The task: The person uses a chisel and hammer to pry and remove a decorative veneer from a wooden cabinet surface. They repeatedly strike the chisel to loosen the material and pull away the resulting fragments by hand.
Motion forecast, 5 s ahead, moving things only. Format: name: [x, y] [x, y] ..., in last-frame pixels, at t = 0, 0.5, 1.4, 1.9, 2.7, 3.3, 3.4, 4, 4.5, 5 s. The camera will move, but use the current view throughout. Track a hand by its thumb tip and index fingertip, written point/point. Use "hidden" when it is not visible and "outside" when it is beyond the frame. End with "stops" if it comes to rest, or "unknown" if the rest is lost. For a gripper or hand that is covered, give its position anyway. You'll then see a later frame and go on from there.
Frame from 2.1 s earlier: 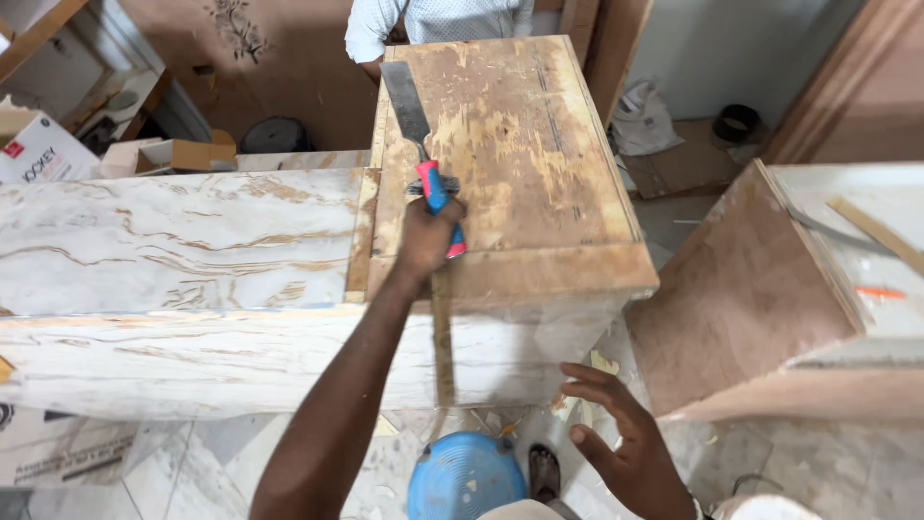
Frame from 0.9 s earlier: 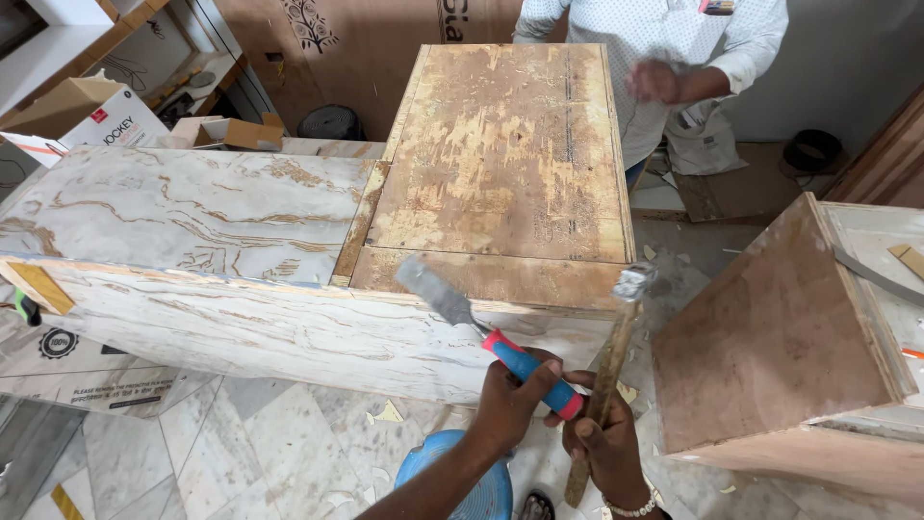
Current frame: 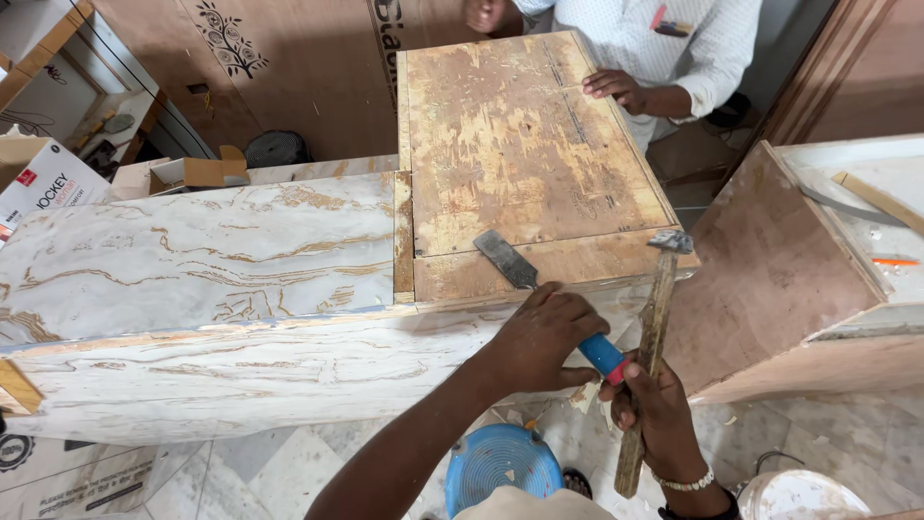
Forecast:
chisel with blue and pink handle: [547, 302] [527, 287] [505, 282] [507, 281] [481, 294] [488, 305] [488, 303] [479, 289] [492, 232] [500, 239]
hammer with wooden handle: [650, 354] [670, 352] [643, 222] [631, 233] [634, 232] [626, 234] [626, 235] [628, 230] [684, 271] [768, 361]
left hand: [592, 377]/[602, 332] [586, 331]/[573, 307] [571, 311]/[572, 268] [560, 318]/[569, 273] [565, 329]/[527, 327] [571, 312]/[533, 315] [573, 311]/[534, 314] [557, 330]/[554, 278] [577, 218]/[546, 201] [580, 226]/[554, 208]
right hand: [633, 365]/[623, 371] [655, 362]/[636, 368] [628, 227]/[623, 215] [618, 248]/[617, 227] [614, 247]/[620, 234] [611, 250]/[611, 231] [611, 250]/[610, 231] [614, 252]/[618, 238] [666, 277]/[661, 239] [786, 314]/[778, 328]

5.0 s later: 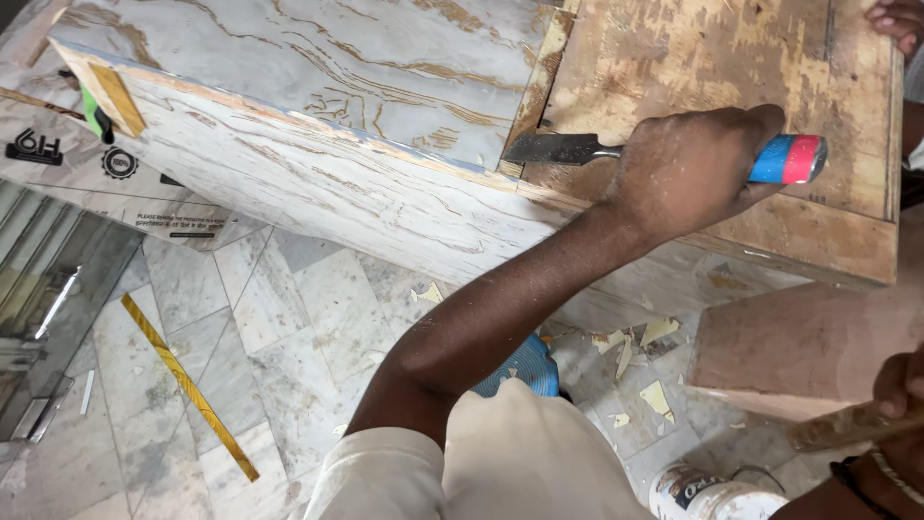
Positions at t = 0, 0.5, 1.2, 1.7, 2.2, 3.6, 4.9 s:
chisel with blue and pink handle: [653, 153] [642, 165] [646, 172] [637, 175] [636, 177] [635, 194] [643, 176]
hammer with wooden handle: [881, 419] [844, 410] [845, 421] [809, 387] [843, 392] [824, 383] [803, 297]
left hand: [773, 178]/[753, 139] [751, 180]/[735, 153] [754, 199]/[735, 170] [738, 201]/[724, 180] [746, 208]/[730, 179] [740, 247]/[736, 199] [753, 197]/[733, 174]
right hand: outside/[923, 393] outside/[902, 389] [888, 323]/[847, 351] [865, 326]/[828, 340] [909, 342]/[868, 342] [897, 360]/[870, 382] [836, 322]/[807, 313]

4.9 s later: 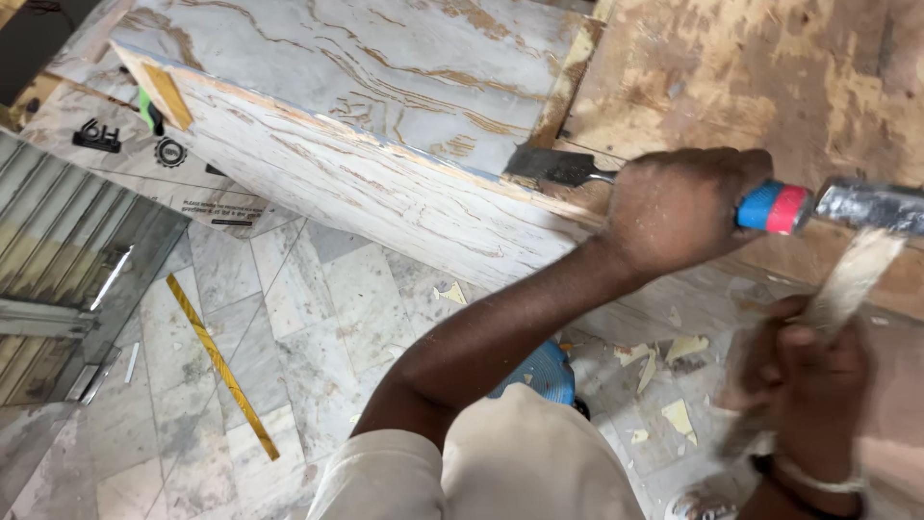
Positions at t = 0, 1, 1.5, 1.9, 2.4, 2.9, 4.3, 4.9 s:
chisel with blue and pink handle: [650, 185] [612, 187] [530, 170] [621, 210] [514, 258] [537, 114] [472, 114] hidden
hammer with wooden handle: [820, 321] [723, 342] [812, 387] [863, 396] [907, 308] [901, 228] outside [879, 236]
left hand: [765, 213]/[743, 187] [740, 225]/[704, 211] [635, 208]/[629, 183] [731, 257]/[718, 221] [638, 304]/[628, 287] [581, 158]/[547, 127] [573, 169]/[550, 139] [640, 162]/[640, 139]
right hand: [854, 350]/[824, 338] [771, 342]/[738, 335] [845, 356]/[809, 351] [915, 366]/[874, 366] [904, 257]/[891, 259] [878, 223]/[876, 228] outside [898, 203]/outside

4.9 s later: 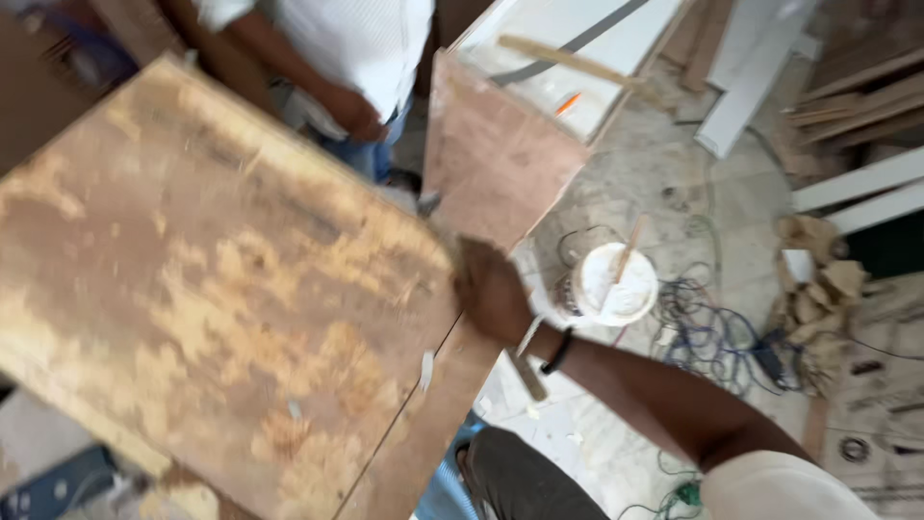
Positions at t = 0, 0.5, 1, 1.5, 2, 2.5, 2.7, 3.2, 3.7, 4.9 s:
chisel with blue and pink handle: hidden hidden outside outside outside outside [325, 480] [290, 433] [217, 476] [322, 452]
hammer with wooden handle: [484, 303] [491, 346] [530, 341] [552, 510] [562, 473] [582, 455] [614, 453] [642, 440] [500, 448] [572, 367]
left hand: [359, 479]/[332, 471] outside/[289, 516] outside outside outside outside [409, 424]/[393, 415] [366, 366]/[340, 359] [298, 377]/[269, 396] [400, 383]/[374, 379]
right hand: [462, 281]/[464, 242] [465, 321]/[471, 281] [498, 313]/[481, 284] [515, 516]/[497, 468] [512, 471]/[516, 450] [531, 454]/[522, 448] [557, 453]/[541, 445] [597, 437]/[568, 425] [487, 461]/[466, 450] [556, 372]/[522, 367]

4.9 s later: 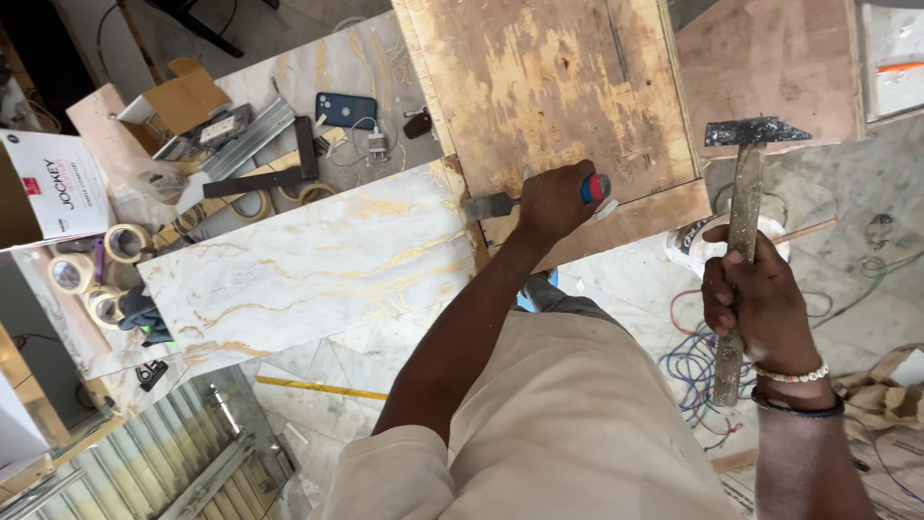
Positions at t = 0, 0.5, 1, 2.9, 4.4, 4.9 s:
chisel with blue and pink handle: [533, 199] [473, 203] [490, 198] [491, 205] [542, 220] [535, 215]
hammer with wooden handle: [741, 260] [682, 242] [627, 265] [647, 255] [701, 254] [767, 264]
left hand: [603, 194]/[589, 180] [531, 183]/[515, 179] [547, 177]/[532, 172] [558, 180]/[542, 175] [608, 216]/[595, 205] [600, 210]/[588, 197]
right hand: [730, 256]/[709, 241] [667, 247]/[655, 226] [613, 248]/[604, 242] [637, 258]/[625, 233] [694, 238]/[679, 236] [758, 240]/[738, 240]

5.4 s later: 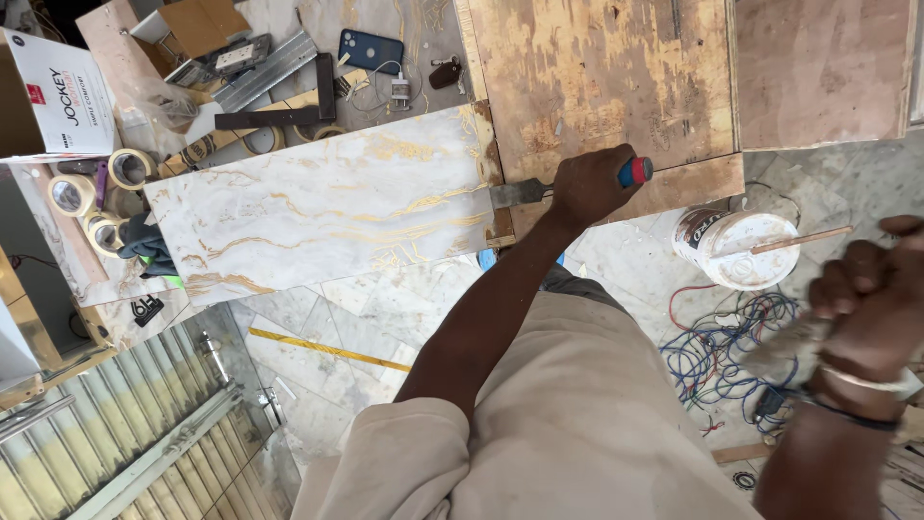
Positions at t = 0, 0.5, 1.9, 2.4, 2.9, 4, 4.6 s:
hammer with wooden handle: [852, 296] [833, 269] [675, 261] [732, 252] [758, 224] [749, 288] [669, 288]
left hand: [643, 179]/[627, 167] [637, 175]/[624, 161] [627, 175]/[614, 161] [629, 174]/[614, 161] [621, 183]/[611, 171] [638, 202]/[628, 182] [635, 204]/[623, 184]
right hand: [896, 253]/[864, 249] [851, 246]/[825, 239] [697, 245]/[685, 238] [734, 238]/[720, 232] [753, 222]/[739, 215] [746, 278]/[733, 280] [685, 271]/[669, 273]

